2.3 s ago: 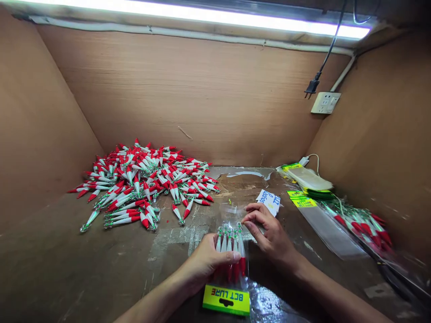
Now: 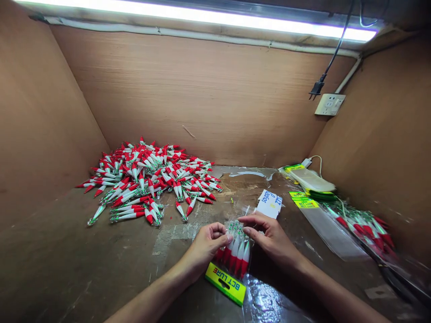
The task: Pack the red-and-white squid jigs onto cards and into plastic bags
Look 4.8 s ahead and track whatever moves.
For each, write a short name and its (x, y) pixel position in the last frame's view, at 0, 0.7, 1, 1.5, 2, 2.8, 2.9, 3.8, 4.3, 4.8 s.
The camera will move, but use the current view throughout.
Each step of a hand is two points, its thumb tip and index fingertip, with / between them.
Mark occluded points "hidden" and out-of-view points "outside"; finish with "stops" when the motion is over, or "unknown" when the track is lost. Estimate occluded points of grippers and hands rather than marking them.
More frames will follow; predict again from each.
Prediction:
filled BCT Lure bag of jigs: (232, 260) (231, 261) (232, 261) (234, 264) (233, 277) (222, 282) (222, 282) (224, 255) (231, 271) (231, 277)
left hand: (235, 236)/(228, 237) (239, 247)/(235, 245) (235, 235)/(231, 240) (238, 248)/(234, 236) (236, 233)/(238, 240) (229, 235)/(234, 238) (229, 237)/(236, 237) (216, 216)/(217, 208) (229, 226)/(231, 217) (233, 231)/(231, 240)
right hand: (245, 228)/(239, 222) (245, 231)/(237, 226) (247, 227)/(239, 223) (246, 230)/(238, 229) (241, 237)/(242, 203) (229, 227)/(226, 230) (232, 226)/(230, 231) (310, 168)/(301, 175) (237, 228)/(235, 229) (236, 234)/(236, 237)

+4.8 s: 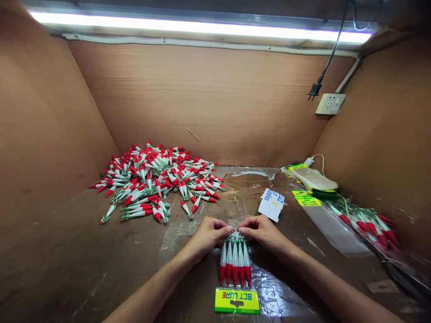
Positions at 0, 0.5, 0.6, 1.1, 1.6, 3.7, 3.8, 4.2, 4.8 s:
white card sleeve with blue lettering: (271, 205) (271, 205) (271, 205) (271, 205) (271, 205) (271, 205) (271, 205) (267, 208) (244, 206)
left hand: (236, 227)/(235, 235) (231, 227)/(235, 226) (234, 238)/(238, 223) (235, 251)/(239, 232) (227, 241)/(228, 216) outside/(11, 309) (66, 287)/(78, 274) (213, 219)/(215, 221) (219, 230)/(224, 225)
right hand: (239, 230)/(239, 233) (242, 228)/(239, 227) (243, 228)/(240, 228) (250, 239)/(241, 241) (262, 250)/(250, 256) unknown

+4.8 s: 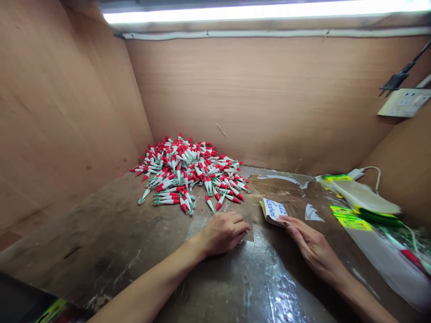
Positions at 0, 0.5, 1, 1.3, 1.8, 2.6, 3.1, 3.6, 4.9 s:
white card sleeve with blue lettering: (275, 213) (262, 244) (265, 265) (262, 251) (258, 231) (252, 230) (230, 192) (197, 167) (255, 239)
red-and-white squid jig: (220, 203) (220, 203) (242, 193) (257, 187) (272, 208) (258, 228) hidden hidden hidden
left hand: (246, 232)/(251, 229) (252, 266)/(262, 221) (256, 294)/(265, 240) (255, 277)/(262, 226) (251, 253)/(255, 211) (250, 252)/(253, 209) (223, 208)/(225, 178) (199, 179)/(189, 157) (245, 264)/(255, 219)
right hand: (290, 228)/(278, 220) (282, 219)/(274, 212) (217, 205)/(214, 204) (258, 189)/(255, 183) (287, 205)/(283, 213) (267, 231)/(261, 228) (256, 196)/(250, 197) (201, 198)/(201, 195) (252, 198)/(250, 202)

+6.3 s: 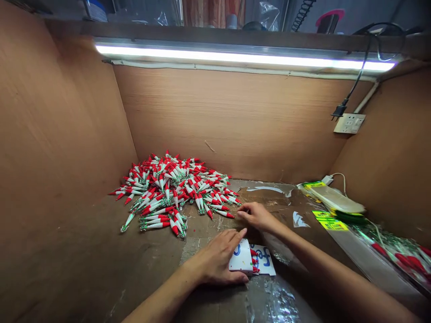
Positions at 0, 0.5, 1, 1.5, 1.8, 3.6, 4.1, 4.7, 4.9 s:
red-and-white squid jig: (225, 214) (249, 210) (257, 245) (249, 244) (250, 245) hidden hidden hidden hidden
left hand: (247, 287)/(248, 232) (244, 285)/(244, 231) (234, 279)/(240, 236) (233, 277)/(242, 232) (235, 280)/(242, 232) (241, 287)/(245, 233) stops
right hand: (239, 216)/(238, 218) (251, 211)/(248, 218) (266, 248)/(263, 249) (253, 245)/(248, 246) (253, 243)/(249, 243) unknown

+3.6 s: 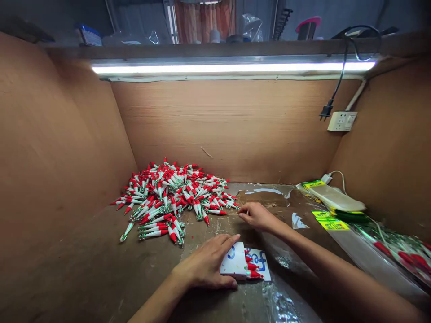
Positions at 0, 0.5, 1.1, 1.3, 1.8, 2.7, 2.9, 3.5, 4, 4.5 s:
white card sleeve with blue lettering: (244, 263) (239, 263) (237, 263) (238, 263) (241, 261) (246, 247) (252, 252) (246, 251) (253, 252) (255, 256)
red-and-white squid jig: hidden hidden hidden hidden (259, 225) (263, 235) (259, 238) hidden hidden hidden
left hand: (236, 293)/(241, 237) (234, 293)/(239, 235) (235, 294)/(239, 235) (235, 295)/(239, 235) (233, 288)/(238, 234) (228, 261)/(241, 225) (234, 269)/(246, 228) (242, 266)/(247, 236) (243, 267)/(246, 235) (247, 266)/(248, 234)

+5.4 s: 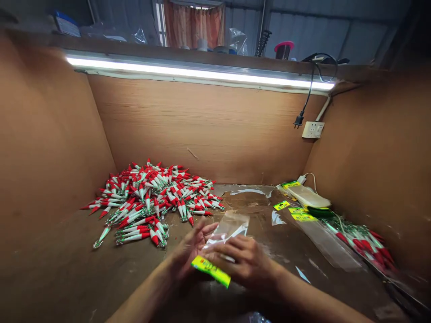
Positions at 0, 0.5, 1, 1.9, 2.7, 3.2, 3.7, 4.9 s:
white card sleeve with blue lettering: (233, 266) (230, 275) (230, 275) (247, 255) (250, 254) (249, 257) (249, 265) (248, 264)
clear bag with yellow-green header: (222, 244) (210, 265) (210, 258) (193, 255) (200, 260) (203, 271) (202, 272) (206, 270)
left hand: (209, 224)/(223, 228) (220, 240)/(222, 245) (213, 232)/(214, 242) (203, 231)/(209, 232) (209, 239)/(215, 239) (214, 251)/(212, 250) (215, 249)/(209, 258) (219, 248)/(219, 252)
right hand: (228, 261)/(212, 256) (234, 235)/(231, 225) (237, 228)/(234, 228) (261, 278)/(255, 258) (272, 269)/(257, 246) (275, 274)/(258, 253) (278, 282)/(257, 261) (277, 281)/(257, 259)

